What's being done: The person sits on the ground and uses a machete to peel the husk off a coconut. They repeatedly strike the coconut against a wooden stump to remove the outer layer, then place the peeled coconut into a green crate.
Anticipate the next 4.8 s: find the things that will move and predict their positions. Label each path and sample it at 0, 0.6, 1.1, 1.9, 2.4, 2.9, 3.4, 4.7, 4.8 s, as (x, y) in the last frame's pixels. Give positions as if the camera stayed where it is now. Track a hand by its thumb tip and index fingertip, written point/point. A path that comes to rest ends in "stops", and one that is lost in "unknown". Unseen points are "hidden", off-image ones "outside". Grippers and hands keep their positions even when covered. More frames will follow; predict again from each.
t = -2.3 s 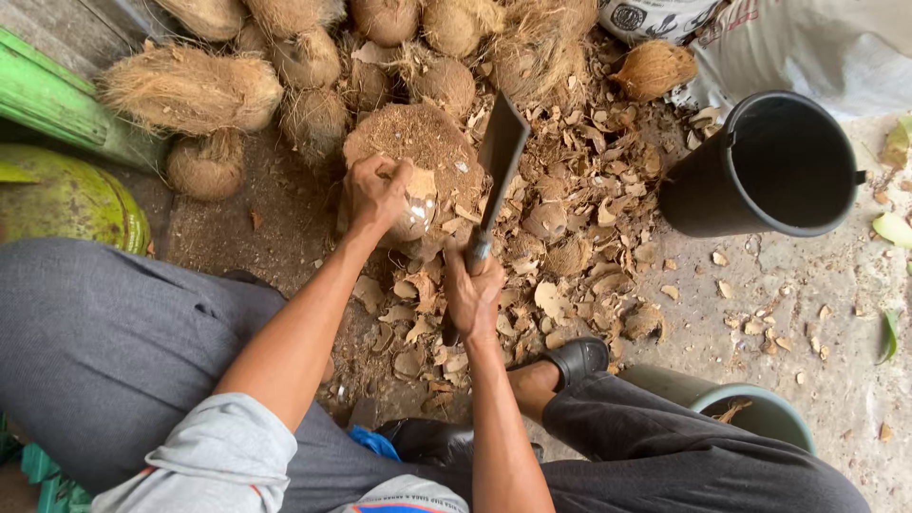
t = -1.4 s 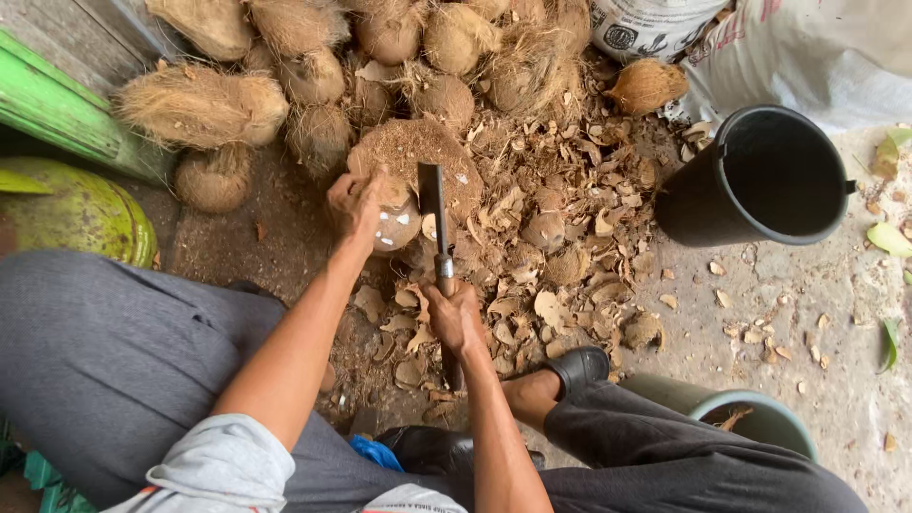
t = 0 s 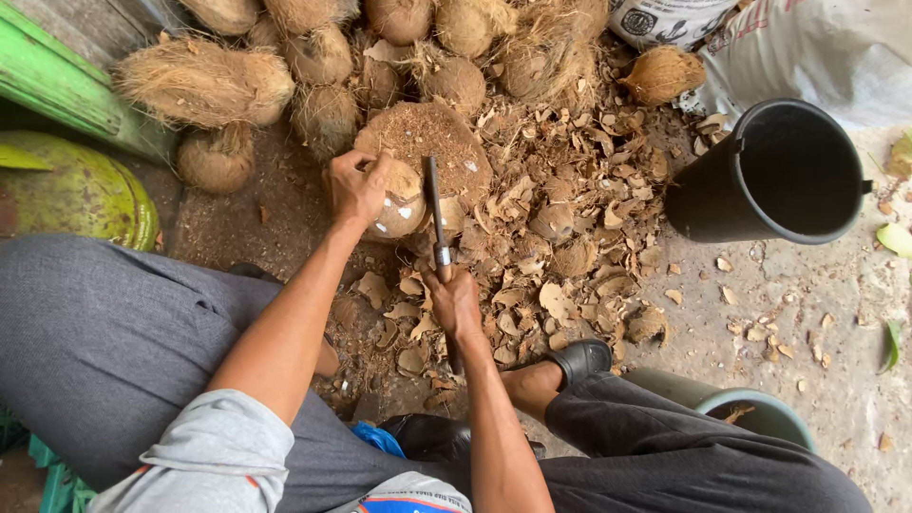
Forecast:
machete with wooden handle: (442, 247) (451, 244) (452, 268) (447, 257) (458, 253) (458, 257) (456, 250) (498, 228) (452, 239)
left hand: (386, 150)/(381, 177) (417, 173)/(376, 144) (384, 168)/(372, 162) (399, 179)/(382, 175) (385, 175)/(380, 172) (377, 173)/(382, 181) (367, 156)/(366, 185) (385, 160)/(386, 180) (386, 154)/(385, 164)
right hand: (424, 270)/(430, 292) (426, 268)/(441, 288) (434, 293)/(442, 307) (422, 274)/(428, 294) (444, 280)/(452, 297) (457, 280)/(461, 295) (449, 279)/(454, 293) (450, 249)/(452, 276) (439, 256)/(438, 270)

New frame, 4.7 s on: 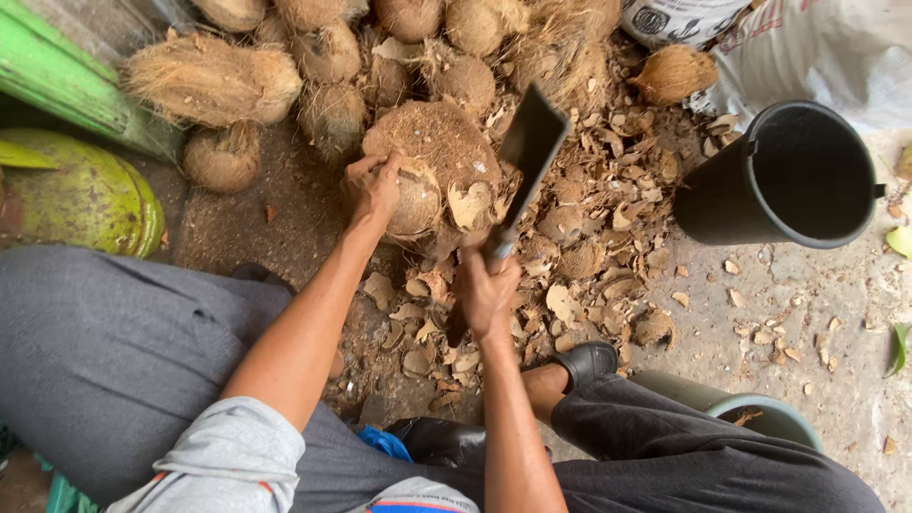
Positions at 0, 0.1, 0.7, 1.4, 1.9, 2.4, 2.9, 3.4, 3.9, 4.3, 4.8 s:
machete with wooden handle: (509, 225) (460, 236) (444, 228) (465, 234) (445, 245) (452, 233) (469, 223) (480, 226) (481, 226) (454, 244) (474, 227)
left hand: (393, 155)/(394, 175) (393, 148)/(392, 158) (389, 151)/(395, 167) (429, 187)/(393, 159) (394, 162)/(387, 156) (408, 171)/(370, 163) (410, 169)/(386, 162) (409, 144)/(404, 171) (404, 145)/(400, 161) (409, 150)/(391, 175) (408, 161)/(396, 158)
right hand: (459, 246)/(461, 274) (447, 254)/(447, 268) (436, 250)/(439, 274) (444, 251)/(448, 270) (430, 260)/(439, 282) (431, 255)/(439, 278) (445, 253)/(453, 275) (453, 250)/(454, 269) (453, 247)/(458, 270) (448, 269)/(437, 275) (449, 252)/(457, 274)

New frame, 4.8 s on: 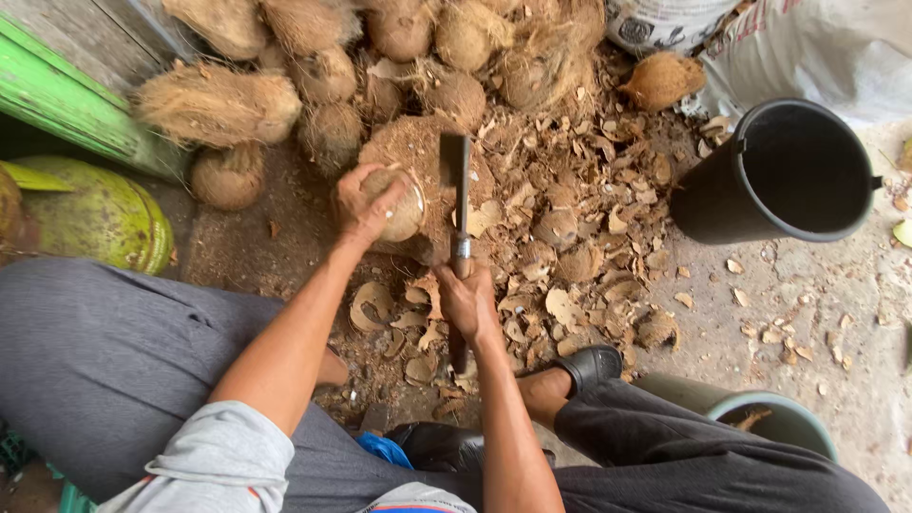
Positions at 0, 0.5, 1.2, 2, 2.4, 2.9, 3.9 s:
machete with wooden handle: (462, 237) (459, 226) (446, 247) (460, 228) (432, 248) (460, 237) (456, 255)
left hand: (397, 176)/(386, 174) (396, 168)/(390, 174) (392, 173)/(387, 178) (385, 170)/(377, 173) (366, 164)/(339, 174) (400, 167)/(390, 190) (405, 176)/(399, 183)
right hand: (438, 261)/(446, 283) (432, 252)/(433, 269) (433, 274)/(434, 285) (441, 259)/(449, 282) (420, 267)/(421, 283) (441, 262)/(449, 285) (442, 282)/(449, 292)

